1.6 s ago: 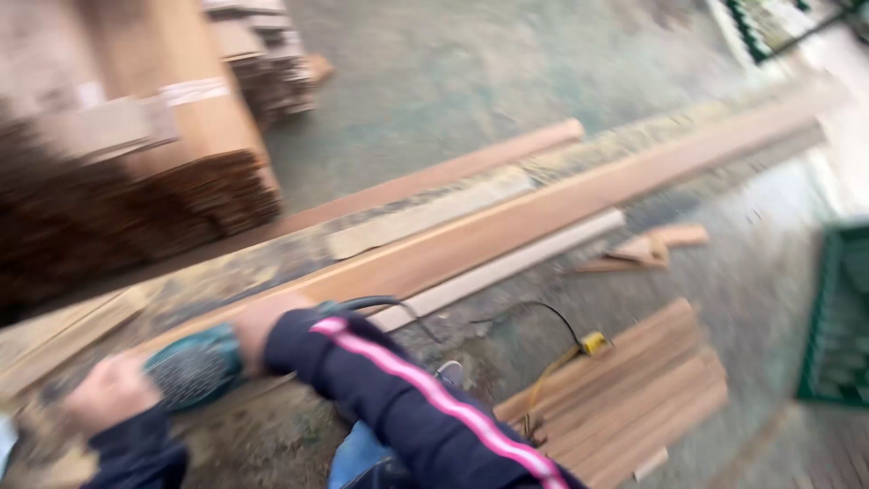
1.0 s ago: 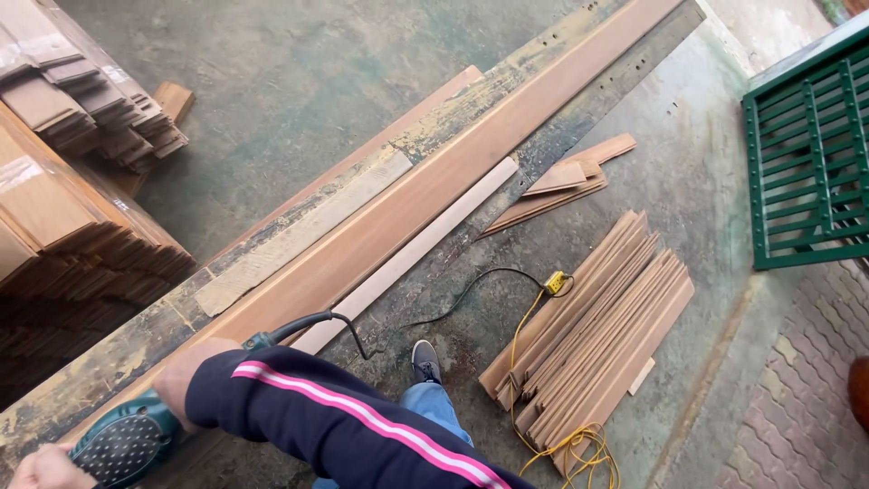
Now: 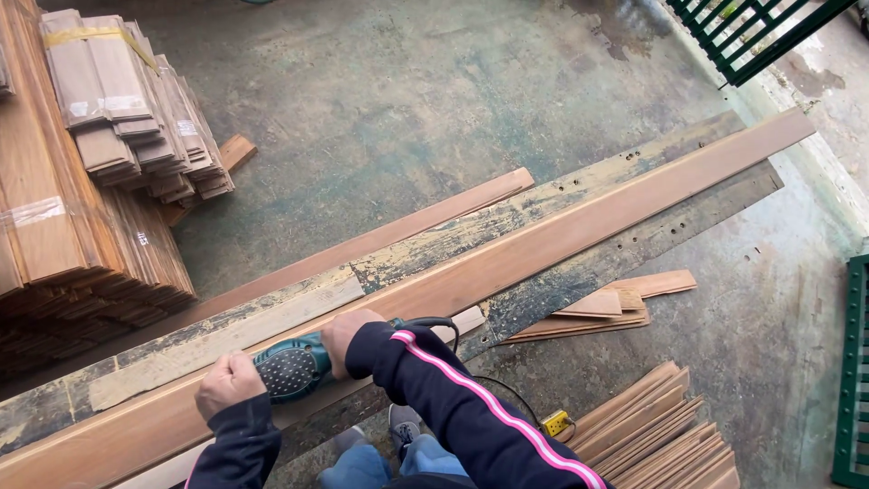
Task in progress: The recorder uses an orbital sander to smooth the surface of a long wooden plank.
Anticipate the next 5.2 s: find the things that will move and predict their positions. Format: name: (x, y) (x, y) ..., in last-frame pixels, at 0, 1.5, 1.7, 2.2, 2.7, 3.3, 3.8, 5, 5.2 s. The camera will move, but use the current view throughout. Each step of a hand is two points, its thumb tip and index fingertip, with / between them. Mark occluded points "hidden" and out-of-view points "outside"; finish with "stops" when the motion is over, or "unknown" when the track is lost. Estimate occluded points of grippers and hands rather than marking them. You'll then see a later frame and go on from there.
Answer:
teal corded orbital sander: (289, 368) (619, 212) (659, 198) (666, 189) (609, 194) (618, 190) (664, 175) (621, 214) (655, 193)
left hand: (234, 353)/(245, 356) (596, 191)/(593, 205) (644, 174)/(638, 188) (654, 166)/(648, 179) (586, 180)/(584, 195) (593, 175)/(590, 190) (655, 154)/(645, 165) (596, 199)/(594, 212) (641, 172)/(633, 187)
right hand: (340, 368)/(343, 353) (644, 224)/(634, 210) (677, 210)/(668, 195) (683, 202)/(676, 186) (632, 198)/(617, 186) (640, 196)/(624, 183) (685, 186)/(671, 171) (639, 221)/(626, 207) (673, 203)/(663, 188)

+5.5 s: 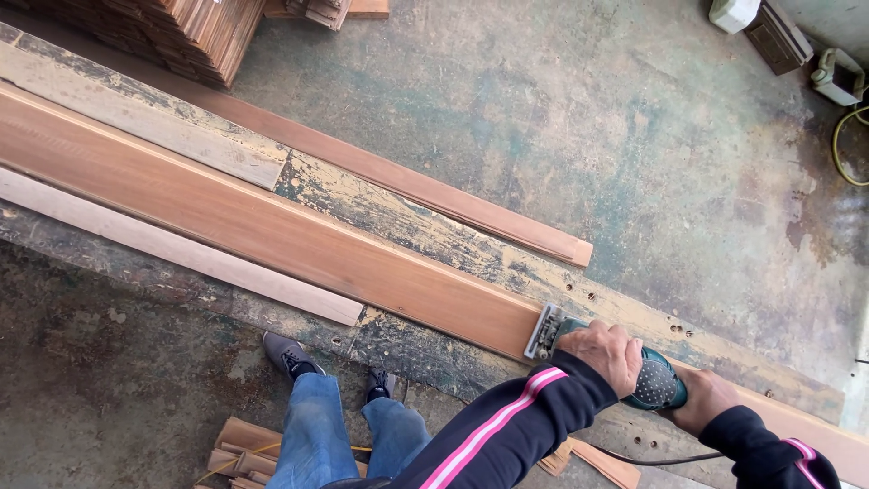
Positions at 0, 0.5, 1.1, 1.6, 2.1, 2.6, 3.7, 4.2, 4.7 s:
teal corded orbital sander: (638, 374) (578, 346) (389, 299) (203, 224) (178, 220) (348, 284) (297, 265) (151, 216) (176, 242)
left hand: (637, 342)/(617, 342) (565, 317)/(552, 319) (344, 257)/(343, 271) (147, 165)/(162, 187) (117, 155)/(139, 174) (304, 228)/(308, 250) unknown
right hand: (652, 404)/(663, 382) (599, 376)/(606, 353) (424, 326)/(434, 301) (244, 258)/(264, 241) (213, 257)/(233, 236) (376, 316)/(391, 299) (330, 304)/(346, 285) (200, 253)/(223, 233) (226, 278)/(248, 260)

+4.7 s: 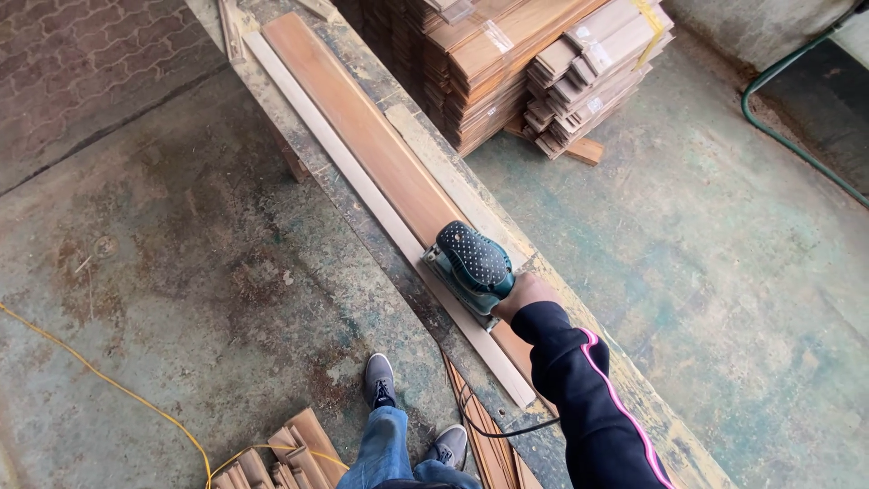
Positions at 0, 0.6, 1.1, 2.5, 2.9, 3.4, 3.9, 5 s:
teal corded orbital sander: (471, 268) (577, 368) (576, 359) (442, 195) (544, 284) (627, 393) (594, 357) (362, 112)
left hand: outside/(679, 474) (615, 340)/(578, 328) (582, 304)/(569, 314) (436, 153)/(426, 170) (547, 231)/(536, 242) (648, 334)/(631, 339) (603, 298)/(586, 304) (365, 73)/(360, 88)
right hand: (494, 309)/(509, 303) (578, 404)/(592, 393) (583, 397)/(600, 388) (457, 226)/(469, 228) (542, 318)/(559, 317) (620, 446)/(645, 448) (588, 407)/(613, 405) (375, 144)/(386, 148)

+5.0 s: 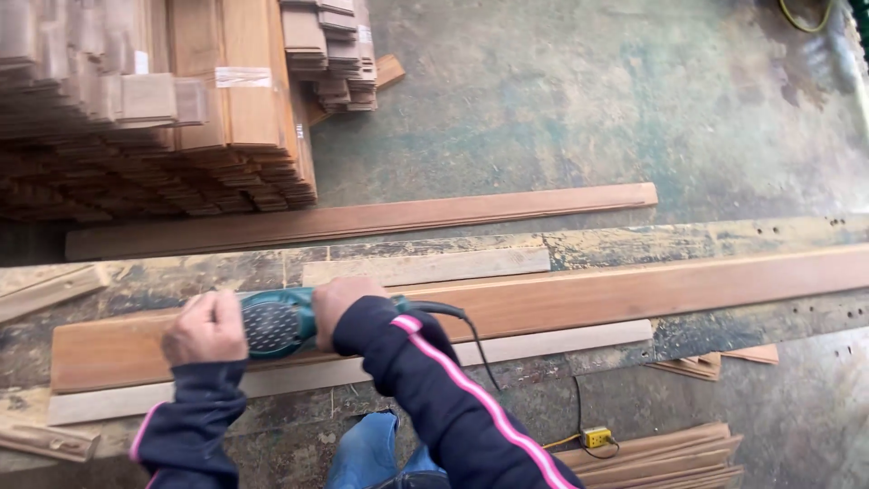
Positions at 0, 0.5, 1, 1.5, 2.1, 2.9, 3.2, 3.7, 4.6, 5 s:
teal corded orbital sander: (274, 323) (327, 318) (535, 290) (632, 285) (489, 297) (139, 347) (77, 353) (253, 329) (641, 296) (636, 319)
left hand: (225, 289)/(232, 302) (278, 284)/(281, 315) (507, 256)/(502, 263) (617, 253)/(608, 262) (448, 273)/(447, 284) (49, 325)/(64, 350) outside (187, 300)/(193, 315) (619, 277)/(611, 288) (618, 300)/(609, 311)
right hand: (329, 331)/(337, 318) (377, 331)/(385, 319) (562, 315)/(561, 291) (647, 315)/(654, 292) (522, 317)/(521, 291) (194, 356)/(199, 325) (143, 362)/(147, 333) (302, 347)/(306, 313) (660, 318)/(666, 296) (647, 335)/(656, 312)

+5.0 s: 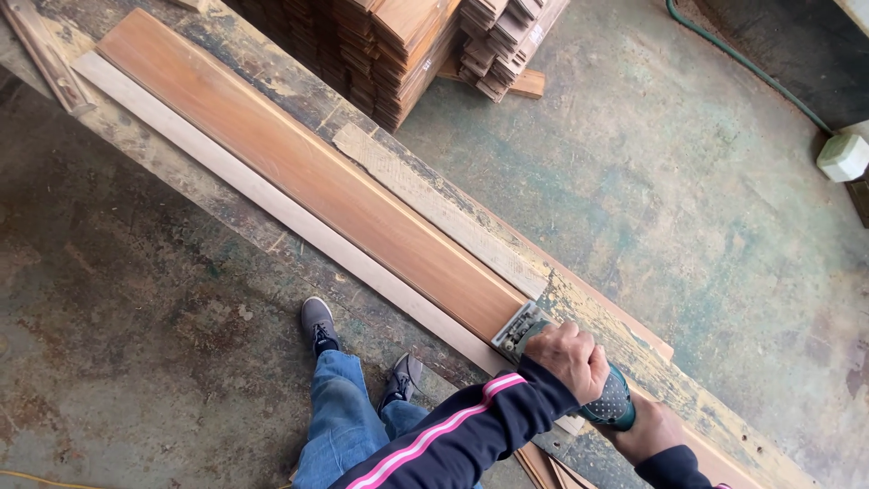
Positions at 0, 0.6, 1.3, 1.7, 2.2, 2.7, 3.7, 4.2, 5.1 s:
teal corded orbital sander: (597, 390) (424, 277) (183, 90) (108, 17) (229, 123) (416, 275) (498, 322) (500, 334) (546, 344)
left hand: (599, 348)/(583, 353) (403, 222)/(397, 232) (143, 15)/(146, 37) outside (191, 51)/(191, 71) (392, 219)/(385, 231) (484, 284)/(476, 294) (489, 290)/(477, 301) (544, 306)/(533, 309)
right hand: (592, 419)/(615, 411) (436, 314)/(461, 296) (207, 130)/(230, 110) (135, 65)/(162, 52) (253, 164)/(273, 146) (431, 307)/(446, 288) (509, 354)/(527, 333) (513, 367)/(521, 337) (555, 375)/(572, 360)

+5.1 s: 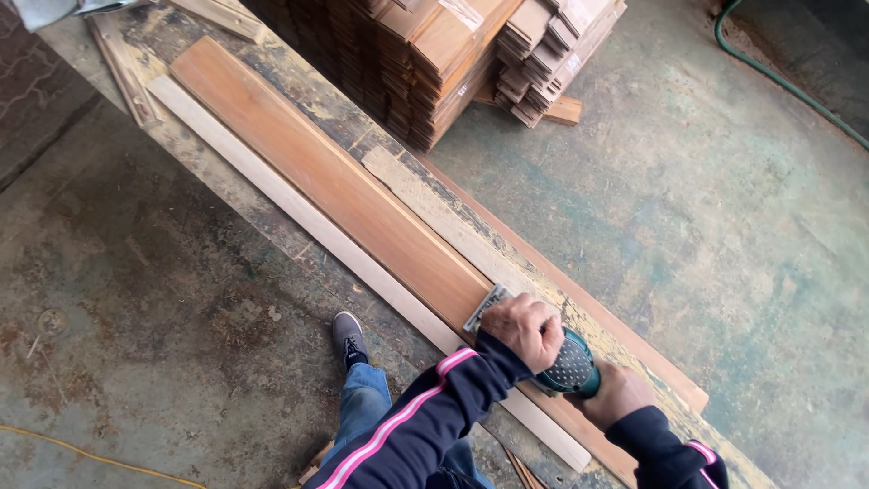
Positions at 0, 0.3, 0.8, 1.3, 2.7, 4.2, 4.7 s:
teal corded orbital sander: (557, 357) (435, 260) (337, 158) (405, 213) (579, 389) (375, 232) (471, 331)
left hand: (554, 315)/(543, 319) (417, 207)/(415, 211) (322, 99)/(314, 119) (394, 154)/(384, 172) (575, 347)/(562, 354) (382, 184)/(357, 198) (480, 281)/(463, 290)
right hand: (566, 393)/(585, 380) (447, 294)/(465, 279) (354, 199)/(375, 186) (419, 252)/(438, 236) (586, 427)/(599, 404) (397, 276)/(407, 270) (474, 369)/(488, 353)

